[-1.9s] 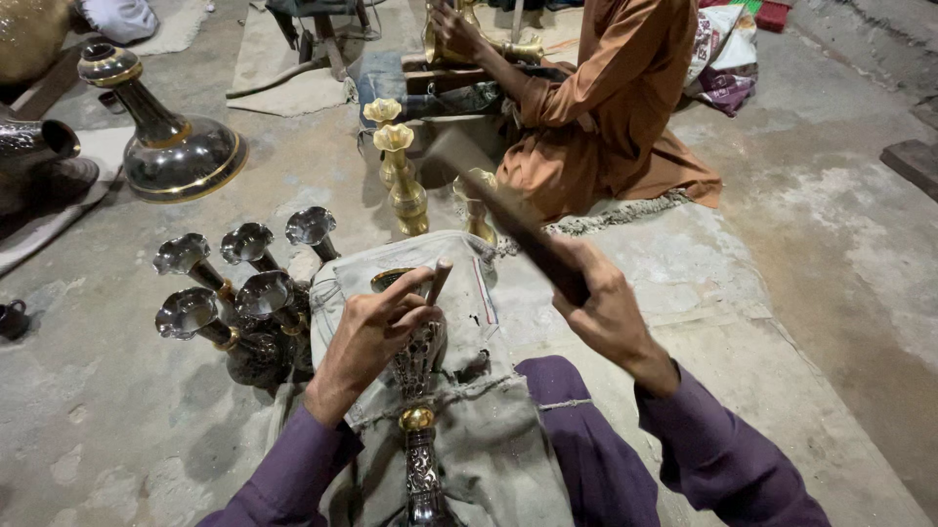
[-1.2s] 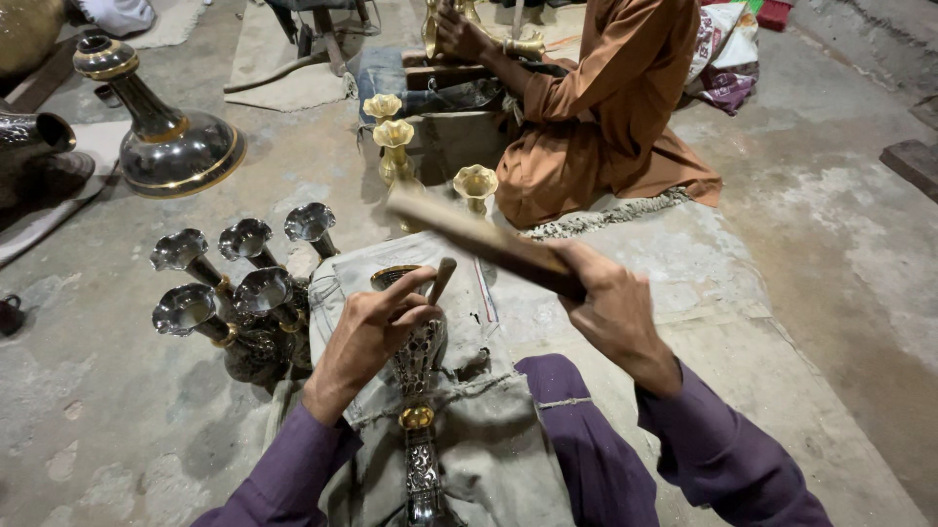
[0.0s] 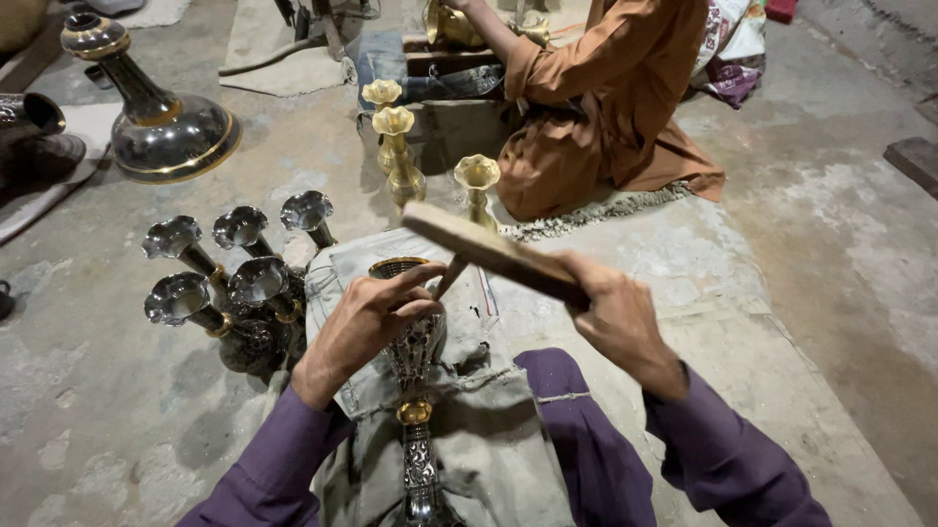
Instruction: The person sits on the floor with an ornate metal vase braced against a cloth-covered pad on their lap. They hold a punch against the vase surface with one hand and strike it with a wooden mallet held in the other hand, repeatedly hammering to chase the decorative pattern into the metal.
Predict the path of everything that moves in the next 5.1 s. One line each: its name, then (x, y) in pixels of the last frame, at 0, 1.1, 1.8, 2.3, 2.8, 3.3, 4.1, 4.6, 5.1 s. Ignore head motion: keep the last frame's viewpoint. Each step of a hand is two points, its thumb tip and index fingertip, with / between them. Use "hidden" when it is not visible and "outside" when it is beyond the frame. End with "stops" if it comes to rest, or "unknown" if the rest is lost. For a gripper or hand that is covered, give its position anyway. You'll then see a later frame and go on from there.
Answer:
wooden mallet stick: (501, 256) (517, 230) (536, 249) (506, 266) (507, 250) (504, 243) (511, 236) (514, 236) (517, 242)
small metal punch: (448, 278) (448, 277) (445, 270) (432, 271) (424, 276) (426, 273) (429, 275) (434, 272) (438, 269)
left hand: (436, 306)/(444, 265) (427, 311)/(449, 259) (427, 301)/(443, 257) (425, 301)/(433, 258) (424, 297)/(421, 260) (420, 298)/(425, 264) (427, 305)/(430, 263) (426, 302)/(434, 256) (427, 298)/(439, 256)
right hand: (570, 296)/(552, 265) (575, 294)/(562, 259) (564, 289)/(541, 228) (554, 307)/(542, 258) (572, 264)/(536, 218) (569, 257)/(538, 218) (575, 273)/(560, 235) stops

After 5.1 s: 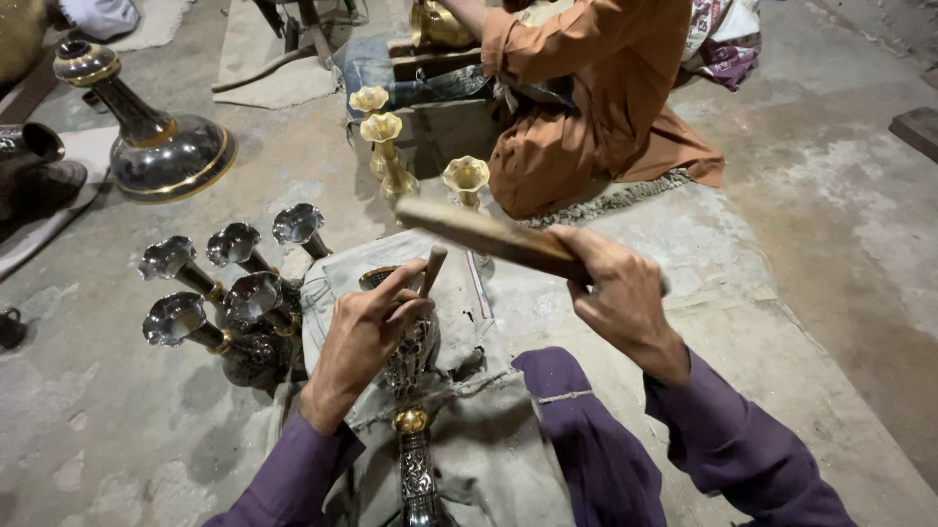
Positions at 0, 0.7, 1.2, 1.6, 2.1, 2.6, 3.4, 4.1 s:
wooden mallet stick: (510, 242) (541, 195) (612, 249) (541, 281) (558, 292) (541, 296) (540, 315) (505, 311)
small metal punch: (431, 274) (417, 272) (313, 291) (397, 309) (446, 332) (453, 332) (440, 330) (438, 326)
left hand: (422, 304)/(432, 261) (417, 303)/(413, 257) (345, 322)/(316, 280) (404, 351)/(401, 297) (429, 361)/(450, 322) (432, 362)/(455, 323) (429, 355)/(451, 319) (426, 353)/(435, 311)
right hand: (572, 264)/(551, 233) (571, 262)/(567, 211) (567, 344)/(574, 305) (521, 396)/(527, 369) (538, 380)/(559, 359) (544, 365)/(568, 352) (556, 370)/(573, 347) (576, 357)/(563, 313)

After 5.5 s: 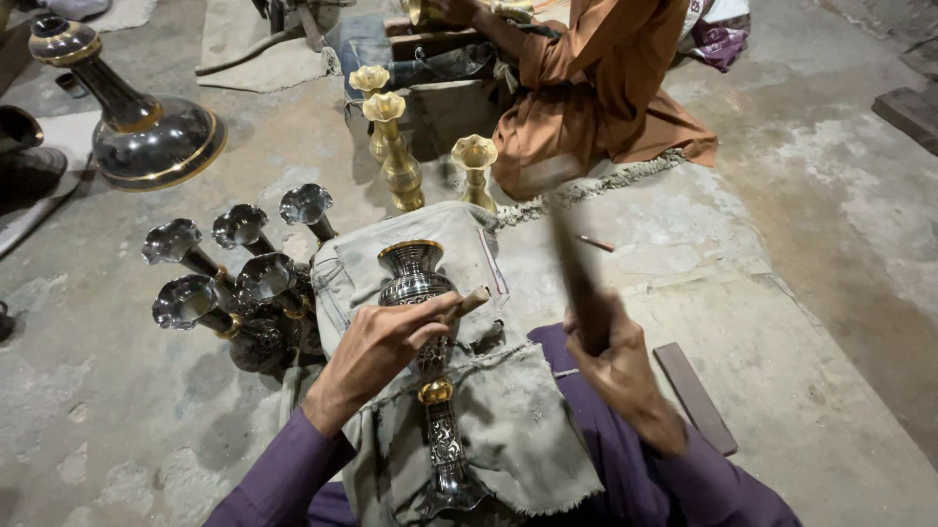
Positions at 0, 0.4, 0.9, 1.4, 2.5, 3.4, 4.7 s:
wooden mallet stick: (577, 266) (557, 283) (633, 306) (657, 405) hidden hidden (621, 288)
small metal punch: (466, 305) (461, 310) (290, 343) (294, 485) (308, 473) (311, 348) (440, 303)
left hand: (447, 330)/(456, 293) (444, 333)/(454, 297) (324, 356)/(295, 323) (313, 462)/(281, 450) (334, 459)/(294, 450) (336, 375)/(308, 343) (430, 332)/(436, 291)
right hand: (565, 332)/(570, 295) (583, 341)/(587, 303) (651, 362)/(662, 332) (660, 418)/(668, 382) unknown

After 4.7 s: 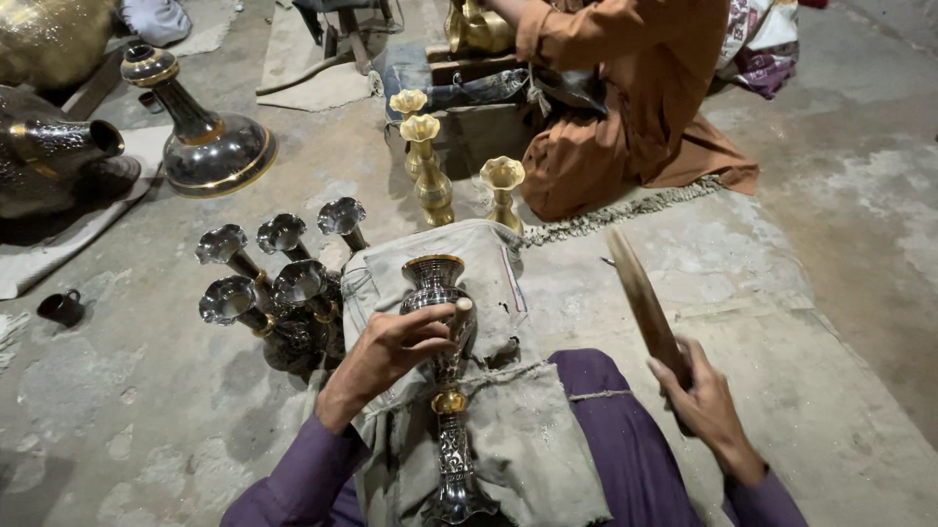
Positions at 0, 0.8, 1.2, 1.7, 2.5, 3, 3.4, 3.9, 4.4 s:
wooden mallet stick: (646, 315) (571, 300) (546, 313) (545, 298) (528, 248) (548, 256) (541, 266) (529, 257) (515, 253)
small metal punch: (459, 318) (474, 328) (469, 318) (442, 306) (446, 305) (447, 305) (449, 306) stops
left hand: (448, 346)/(456, 305) (458, 352)/(476, 317) (454, 347)/(469, 308) (441, 338)/(437, 293) (445, 335)/(441, 293) stops
right hand: (650, 361)/(663, 333) (584, 343)/(591, 288) (591, 359)/(582, 299) (595, 316)/(566, 275) (599, 296)/(567, 240) (601, 300)/(579, 244) (605, 297)/(579, 247) (596, 292)/(574, 242) (583, 296)/(550, 243)

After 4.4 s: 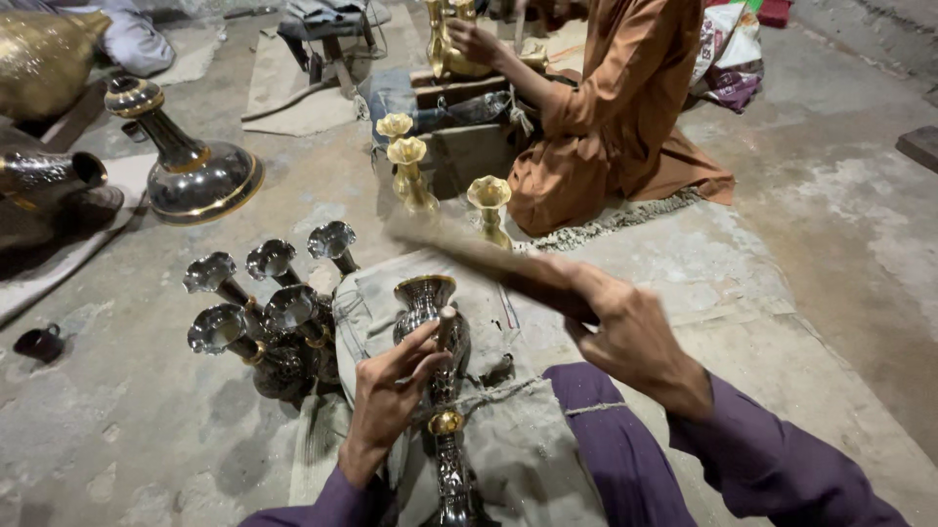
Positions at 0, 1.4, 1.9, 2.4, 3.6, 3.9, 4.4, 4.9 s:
wooden mallet stick: (506, 269) (509, 290) (549, 304) (515, 302) (519, 263) (528, 271) (524, 271) (521, 281)
small metal punch: (446, 329) (450, 331) (476, 334) (416, 335) (422, 331) (429, 329) stops
left hand: (440, 356)/(438, 317) (446, 364)/(451, 318) (457, 359)/(471, 326) (429, 361)/(418, 324) stops
right hand: (573, 309)/(539, 259) (555, 339)/(541, 288) (572, 351)/(562, 319) (558, 345)/(545, 299) (590, 296)/(562, 252) (598, 304)/(567, 253) (593, 301)/(565, 252) (588, 305)/(548, 251)

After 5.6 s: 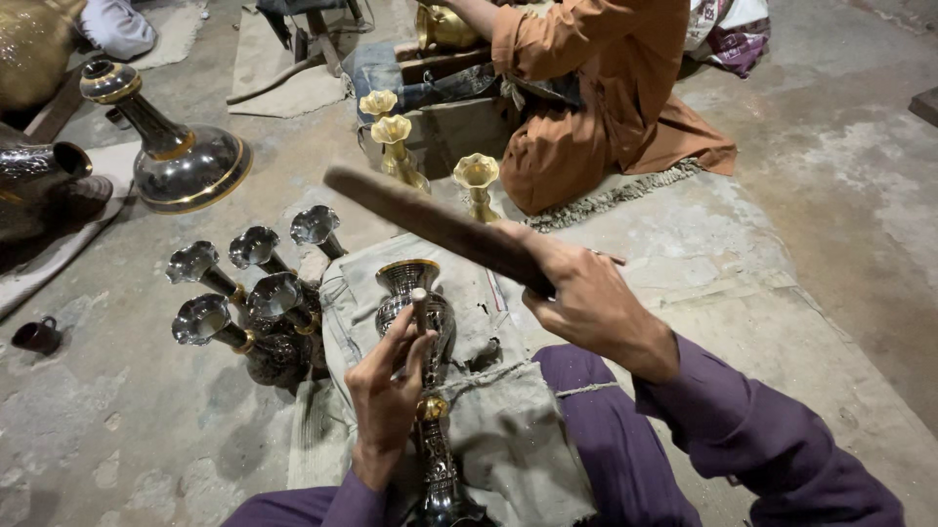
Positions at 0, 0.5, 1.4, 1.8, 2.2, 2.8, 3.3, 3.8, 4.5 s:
wooden mallet stick: (451, 233) (471, 238) (513, 261) (482, 294) (481, 300) (463, 283) (475, 274) (477, 260) (476, 274)
small metal punch: (421, 312) (420, 311) (415, 324) (419, 328) (417, 332) (416, 320) (416, 315) stops
right hand: (537, 274)/(496, 233) (533, 275)/(485, 239) (526, 352)/(536, 320) (552, 325)/(537, 288) (550, 295)/(522, 266) (551, 295)/(533, 266) (561, 289)/(545, 262) (563, 289)/(546, 261) (557, 289)/(531, 256)

